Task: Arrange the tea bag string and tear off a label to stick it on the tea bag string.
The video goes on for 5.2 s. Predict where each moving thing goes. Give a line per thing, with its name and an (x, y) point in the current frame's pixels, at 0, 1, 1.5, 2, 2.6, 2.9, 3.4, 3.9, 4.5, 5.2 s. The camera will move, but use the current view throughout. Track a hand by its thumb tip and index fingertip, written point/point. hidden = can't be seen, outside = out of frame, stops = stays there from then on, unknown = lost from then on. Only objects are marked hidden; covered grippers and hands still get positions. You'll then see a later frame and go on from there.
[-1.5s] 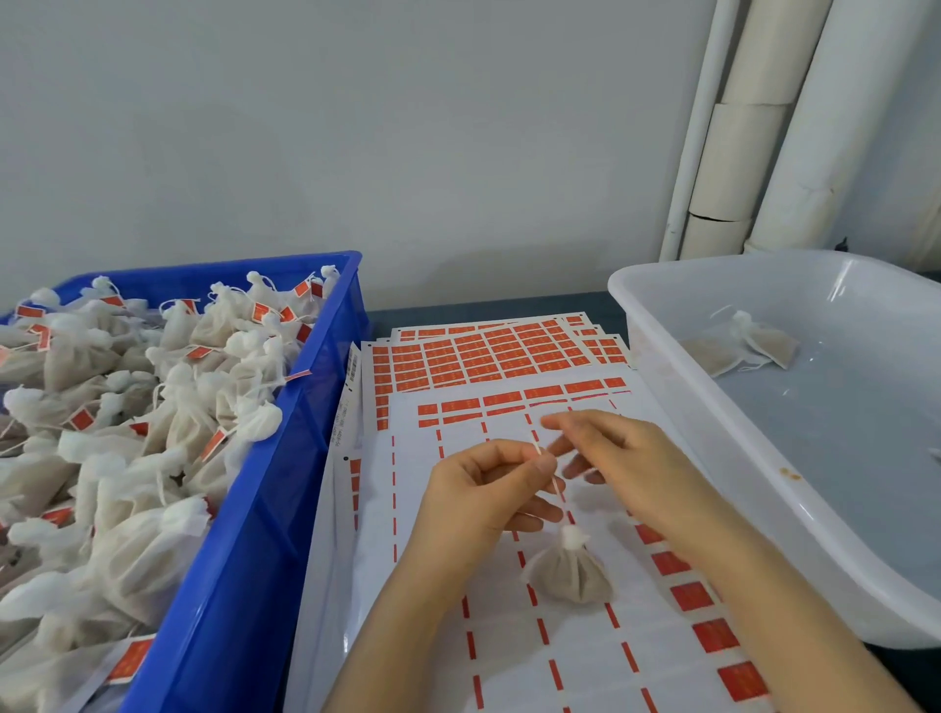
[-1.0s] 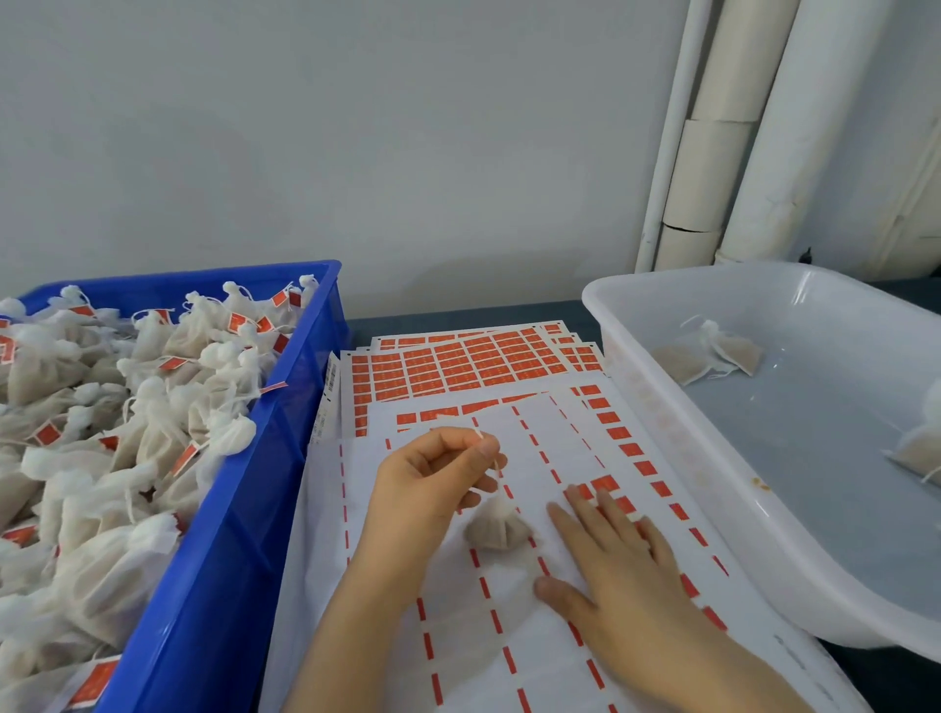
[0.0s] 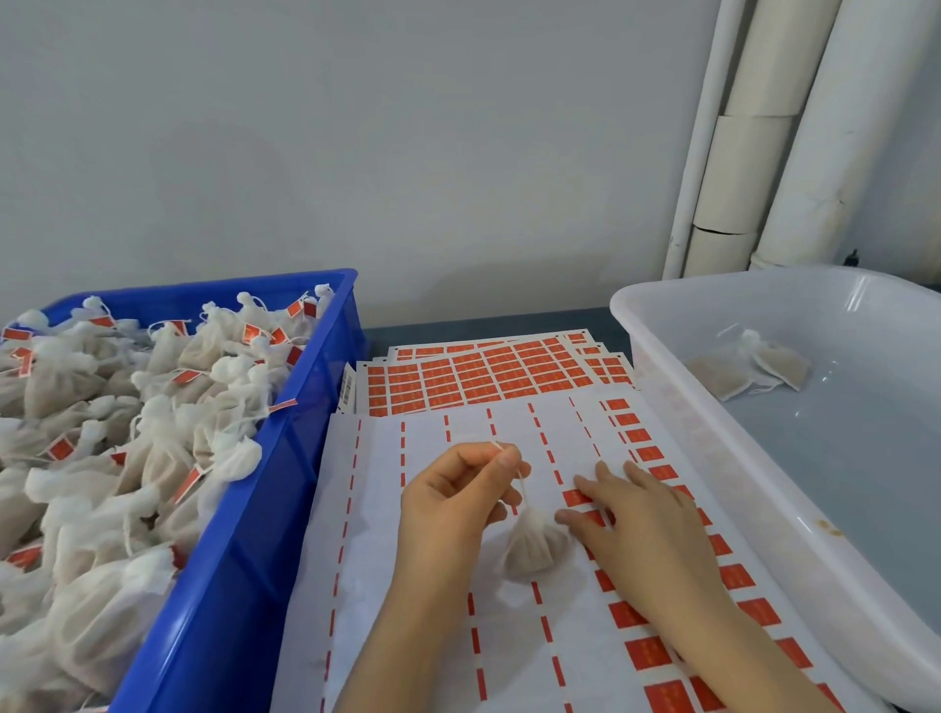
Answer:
small white drawstring tea bag: (534, 545) (529, 549) (527, 550) (507, 562) (514, 617) (516, 614) (527, 611) stops
red sticker label: hidden hidden hidden (647, 436) (584, 453) (575, 466) (546, 485) (545, 484) (558, 477) (562, 473)
left hand: (509, 443)/(520, 442) (513, 449)/(524, 448) (510, 448)/(525, 447) (480, 441)/(502, 428) (532, 467)/(554, 466) (529, 464)/(545, 442) (542, 470)/(571, 472) (549, 477)/(577, 479) (533, 474)/(584, 483) (562, 476)/(573, 473)
right hand: (550, 501)/(571, 455) (560, 484)/(570, 474) (572, 475)/(580, 478) (667, 435)/(646, 440) (586, 472)/(592, 448) (578, 459)/(578, 428) (553, 489)/(572, 417) (558, 485)/(574, 410) (570, 483)/(565, 437) (583, 468)/(576, 458)

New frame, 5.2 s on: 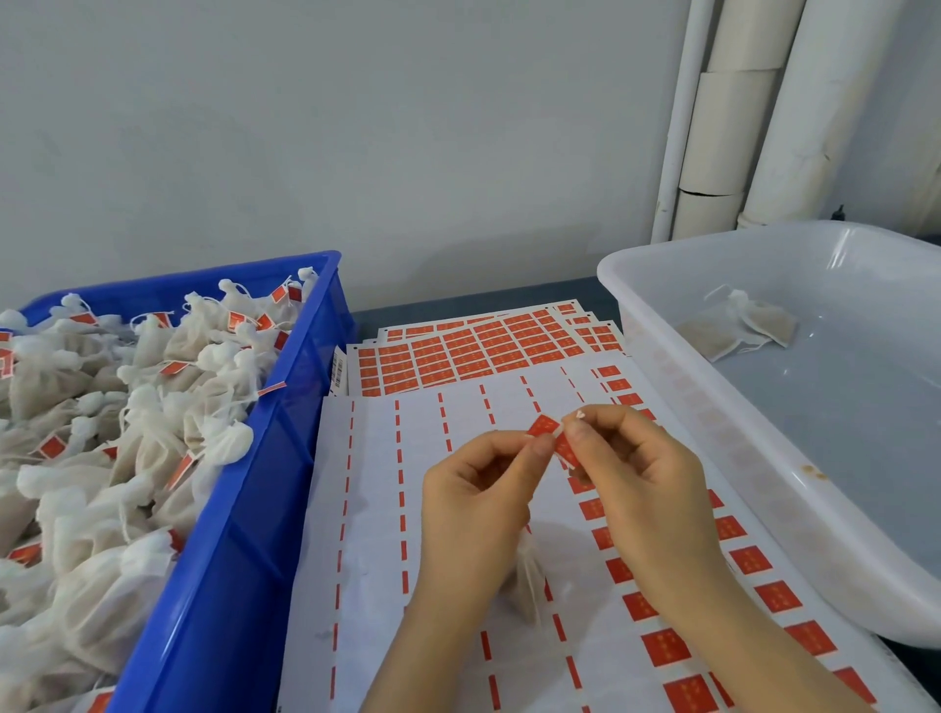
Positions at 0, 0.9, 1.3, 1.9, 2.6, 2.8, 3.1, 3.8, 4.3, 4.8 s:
small white drawstring tea bag: (525, 576) (528, 551) (517, 541) (521, 546) (532, 552) (526, 549) (533, 552) (525, 547) stops
red sticker label: (553, 437) (553, 437) (538, 432) (541, 432) (552, 432) (551, 431) (539, 456) (549, 451) (531, 452) (548, 442)
left hand: (553, 440)/(564, 436) (556, 448)/(556, 414) (529, 430)/(537, 413) (528, 432)/(543, 422) (545, 436)/(558, 434) (537, 432)/(542, 423) (525, 436)/(537, 441) (527, 426)/(549, 429) (514, 436)/(534, 448) (531, 430)/(543, 432)
right hand: (573, 430)/(566, 421) (560, 438)/(554, 416) (562, 434)/(574, 390) (545, 450)/(561, 403) (558, 445)/(554, 429) (557, 445)/(553, 432) (546, 450)/(542, 436) (563, 439)/(556, 433) (537, 455)/(529, 434) (538, 454)/(540, 434)

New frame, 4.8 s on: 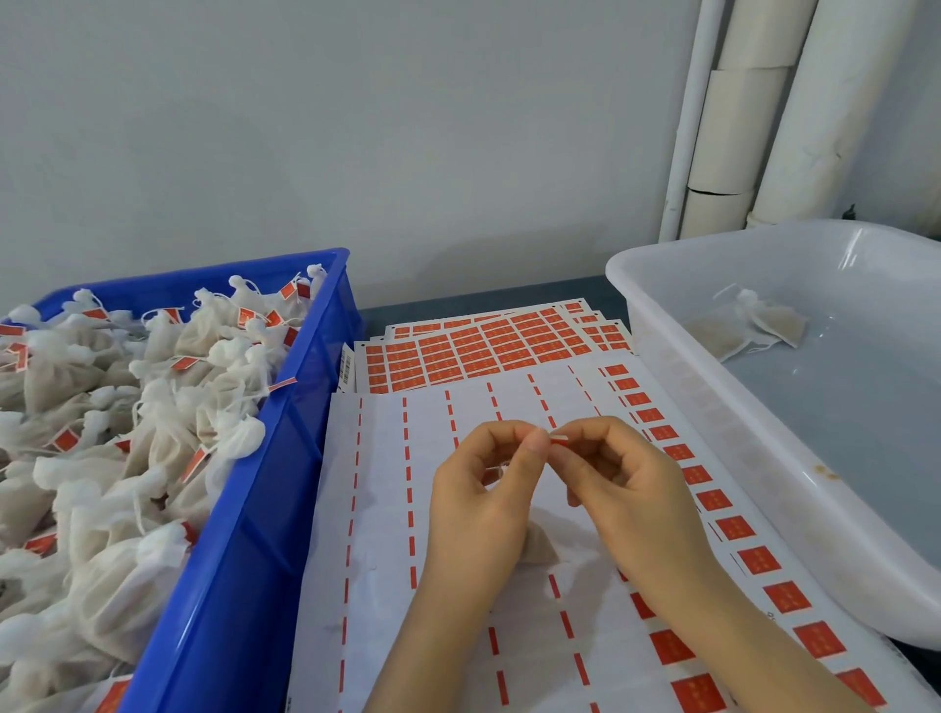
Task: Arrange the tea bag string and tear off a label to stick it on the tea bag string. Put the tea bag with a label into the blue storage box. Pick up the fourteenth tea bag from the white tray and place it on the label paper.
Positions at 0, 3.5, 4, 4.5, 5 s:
left hand: (540, 428)/(552, 429) (443, 437)/(477, 438) (447, 436)/(480, 441) stops

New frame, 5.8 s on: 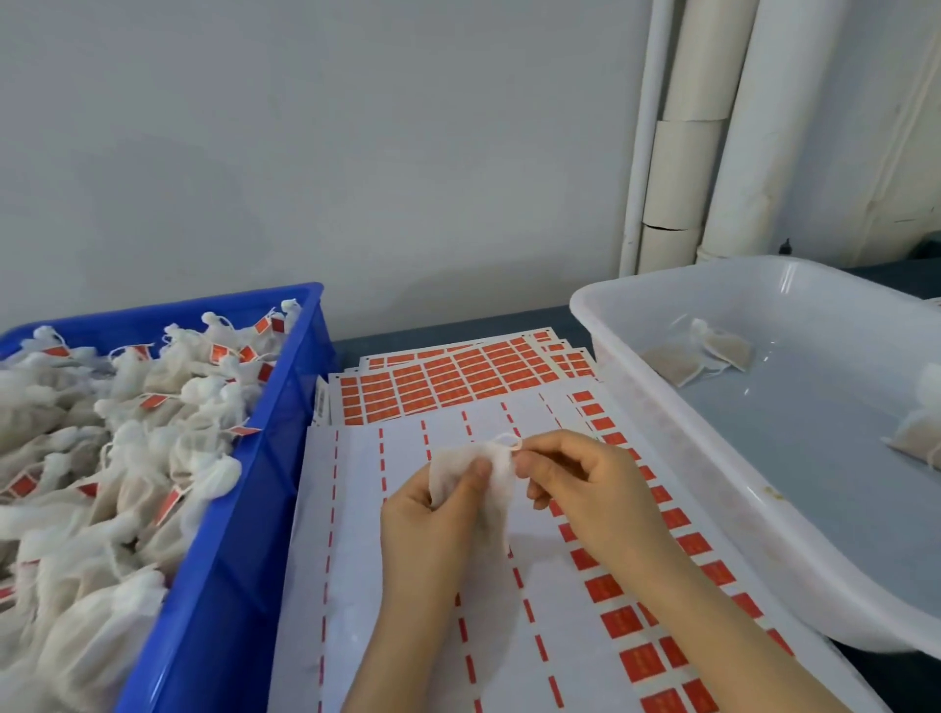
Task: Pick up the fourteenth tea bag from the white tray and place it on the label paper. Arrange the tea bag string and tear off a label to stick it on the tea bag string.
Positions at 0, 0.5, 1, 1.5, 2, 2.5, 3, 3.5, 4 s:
larger white drawstring tea bag: (476, 490) (493, 502) (492, 516) (483, 516) (482, 502) (481, 488) (466, 509) (482, 510) (479, 503)
left hand: (479, 450)/(476, 471) (530, 470)/(520, 466) (511, 482)/(499, 484) (506, 480)/(514, 477) (511, 480)/(508, 463) (476, 486)/(500, 488) (475, 463)/(481, 471) (485, 489)/(492, 492) (463, 494)/(476, 523)
right hand: (508, 453)/(510, 449) (524, 435)/(525, 439) (576, 410)/(556, 405) (504, 467)/(502, 452) (511, 464)/(531, 475) (496, 479)/(502, 478) (475, 520)/(481, 513) (485, 533)/(486, 537) (491, 511)/(501, 508)

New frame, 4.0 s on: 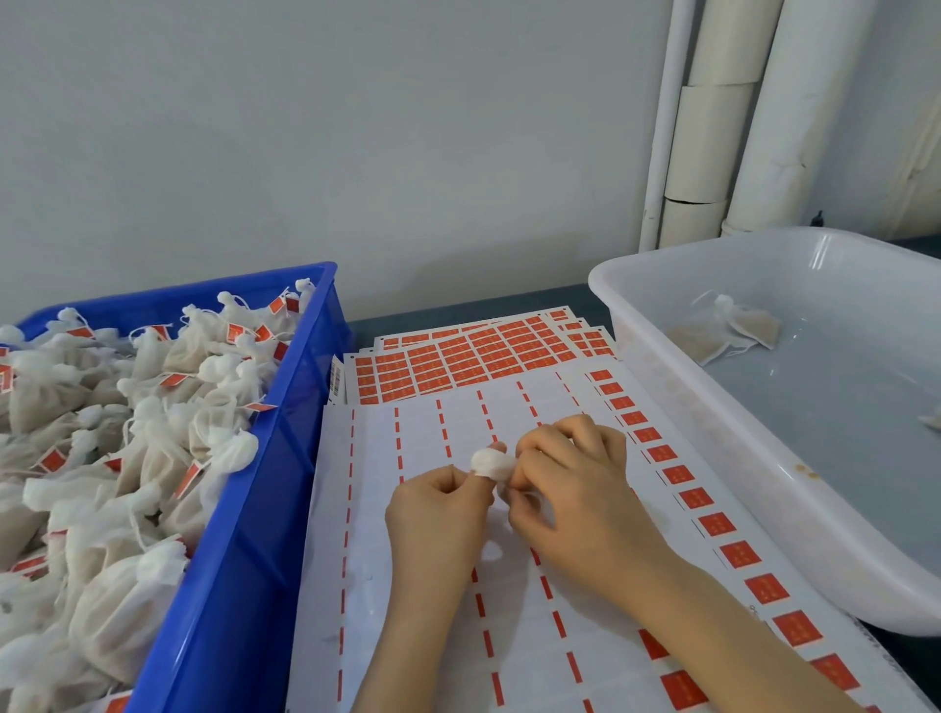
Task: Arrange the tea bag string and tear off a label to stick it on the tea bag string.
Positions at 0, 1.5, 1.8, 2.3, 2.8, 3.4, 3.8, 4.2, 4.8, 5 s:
larger white drawstring tea bag: (496, 481) (502, 499) (516, 496) (537, 504) (517, 525) (524, 535) (520, 542) (555, 532) (549, 564) (550, 566)
left hand: (479, 471)/(492, 501) (472, 437)/(505, 435) (494, 440)/(532, 468) (540, 467)/(551, 470) (496, 446)/(516, 449) (510, 452)/(522, 446) (522, 458)/(541, 464) (576, 479)/(556, 447) (581, 524)/(564, 487) (583, 531)/(569, 498)
right hand: (507, 489)/(518, 486) (503, 466)/(507, 487) (509, 453)/(515, 456) (517, 446)/(517, 443) (507, 450)/(500, 430) (504, 452)/(508, 449) (518, 442)/(519, 444) (550, 422)/(538, 428) (590, 422)/(583, 418) (596, 419)/(581, 413)

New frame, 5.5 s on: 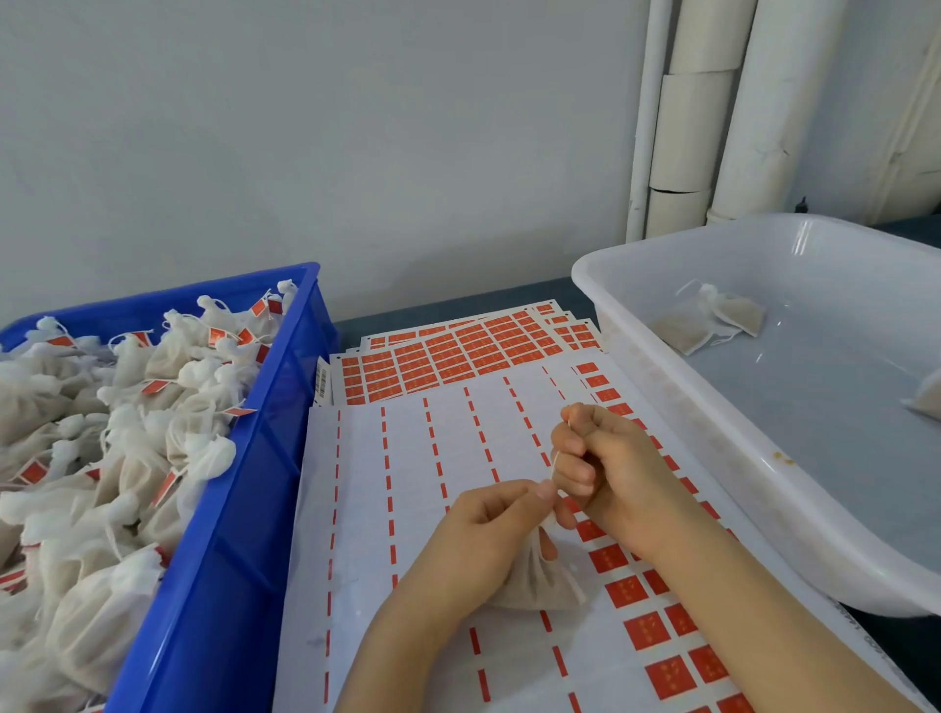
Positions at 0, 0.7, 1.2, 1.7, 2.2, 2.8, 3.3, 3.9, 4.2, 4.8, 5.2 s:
partly used white sheet of red labels: (481, 542) (481, 542) (481, 542) (481, 542) (476, 545) (464, 529) stops
larger white drawstring tea bag: (538, 573) (566, 561) (559, 598) (550, 596) (547, 594) (524, 570) stops
red sticker label: hidden hidden hidden (571, 475) hidden hidden hidden hidden hidden (595, 416) (569, 402)
left hand: (547, 469)/(585, 511) (556, 483)/(602, 509) (559, 477)/(580, 470) (504, 446)/(518, 449) (494, 452)/(505, 457) (497, 431)/(511, 438) (506, 434)/(519, 441) (497, 431)/(512, 441) (497, 429)/(512, 437) (491, 417)/(500, 418) (486, 415)/(497, 416)
right hand: (563, 407)/(557, 430) (560, 400)/(557, 421) (541, 423)/(520, 421) (557, 427)/(553, 403) (543, 507)/(555, 431) (533, 468)/(536, 426) (534, 462)/(538, 437) (541, 453)/(540, 437) (543, 449)/(545, 444) (611, 395)/(607, 406) (574, 425)/(574, 418)

